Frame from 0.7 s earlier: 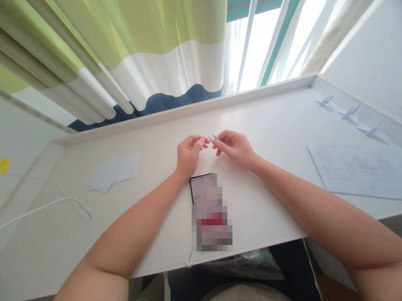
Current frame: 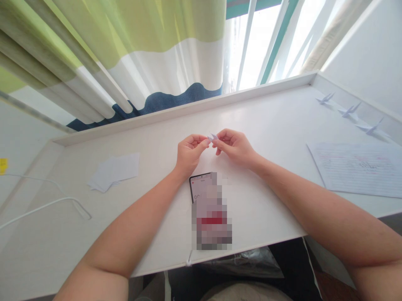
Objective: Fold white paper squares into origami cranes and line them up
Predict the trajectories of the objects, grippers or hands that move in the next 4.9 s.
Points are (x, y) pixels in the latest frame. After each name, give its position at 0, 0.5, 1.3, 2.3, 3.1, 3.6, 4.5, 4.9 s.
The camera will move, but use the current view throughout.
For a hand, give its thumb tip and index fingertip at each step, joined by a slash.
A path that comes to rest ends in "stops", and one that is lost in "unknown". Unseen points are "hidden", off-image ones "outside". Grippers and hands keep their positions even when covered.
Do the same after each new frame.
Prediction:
left hand: (212, 140)/(207, 141) (208, 137)/(207, 140) (200, 134)/(207, 142) (207, 140)/(206, 140) (208, 139)/(206, 140) (208, 139)/(207, 142) (204, 140)/(208, 144) (208, 139)/(207, 142)

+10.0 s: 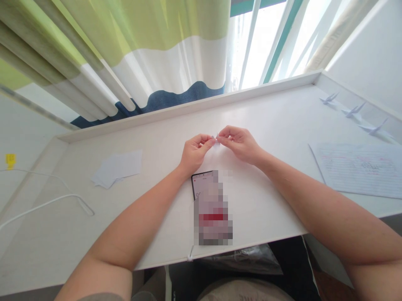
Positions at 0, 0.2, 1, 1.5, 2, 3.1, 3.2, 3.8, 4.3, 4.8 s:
white origami crane: (216, 140) (217, 141) (218, 144) (218, 143) (216, 141) (300, 127) (324, 129) (300, 104) (309, 86) (312, 86)
left hand: (217, 140)/(214, 142) (217, 141)/(215, 144) (217, 144)/(215, 146) (216, 144)/(215, 146) (216, 141)/(212, 143) (315, 127)/(307, 130) (333, 128)/(330, 130) (305, 97)/(304, 99) (308, 84)/(308, 86) (311, 87)/(307, 84)
right hand: (215, 138)/(219, 142) (216, 139)/(218, 142) (216, 139)/(219, 143) (217, 137)/(218, 139) (216, 139)/(217, 139) (313, 125)/(305, 121) (341, 127)/(333, 122) (306, 112)/(298, 104) (307, 107)/(299, 102) (306, 115)/(303, 111)

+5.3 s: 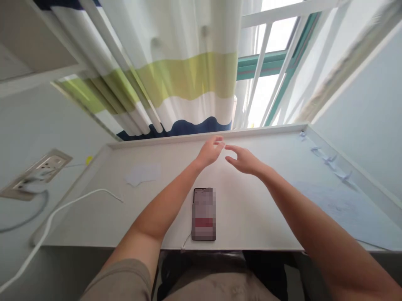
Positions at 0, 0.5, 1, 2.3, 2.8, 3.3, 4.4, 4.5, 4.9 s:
white paper square: (150, 172) (158, 179) (159, 179) (189, 166) (205, 168) (207, 166) (209, 168) stops
left hand: (221, 143)/(222, 140) (149, 193)/(147, 182) (146, 190)/(138, 182) (177, 174)/(180, 166) (197, 167)/(198, 161) (200, 169)/(202, 168) (197, 167)/(199, 167) (198, 168)/(200, 167) (198, 169)/(201, 164)
right hand: (226, 157)/(222, 148) (151, 188)/(149, 179) (156, 185)/(161, 183) (181, 173)/(178, 169) (209, 168)/(206, 162) (210, 166)/(210, 169) (214, 164)/(211, 164) (215, 160)/(211, 164) (206, 171)/(209, 165)

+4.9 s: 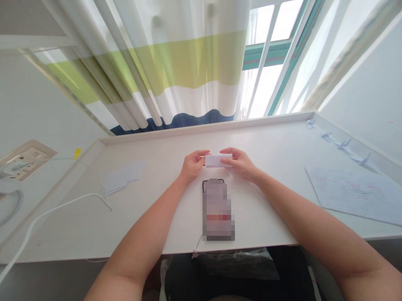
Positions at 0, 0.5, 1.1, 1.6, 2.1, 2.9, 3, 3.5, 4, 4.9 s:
left hand: (208, 159)/(210, 154) (214, 158)/(212, 157) (204, 149)/(210, 156) (211, 154)/(208, 160) (211, 153)/(206, 162) (211, 166)/(215, 161) (211, 166)/(214, 156) (211, 167)/(213, 150) (211, 167)/(214, 168) (214, 170)/(214, 170)
right hand: (219, 159)/(220, 154) (221, 154)/(220, 155) (224, 154)/(223, 155) (224, 151)/(226, 155) (225, 153)/(226, 156) (230, 159)/(229, 153) (230, 160)/(229, 150) (231, 159)/(225, 157) (228, 165)/(225, 167) (225, 168)/(223, 169)

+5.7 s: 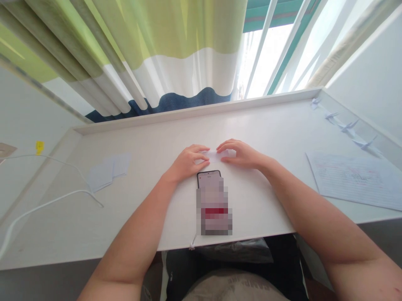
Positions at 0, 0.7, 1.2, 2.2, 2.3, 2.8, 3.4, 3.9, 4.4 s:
white paper square: (214, 156) (214, 157) (215, 155) (209, 149) (209, 149) (213, 154) (213, 151) stops
left hand: (208, 162)/(209, 164) (206, 157)/(208, 150) (207, 153)/(205, 155) (208, 146)/(201, 140) (206, 145)/(200, 140) (211, 150)/(206, 148) (212, 151)/(209, 148) (213, 150)/(211, 153) (214, 152)/(211, 156)
right hand: (222, 159)/(216, 156) (221, 163)/(214, 155) (219, 155)/(216, 151) (215, 164)/(210, 140) (215, 163)/(211, 139) (222, 143)/(216, 147) (213, 150)/(215, 148) (213, 145)/(216, 147) (216, 142)/(217, 144)

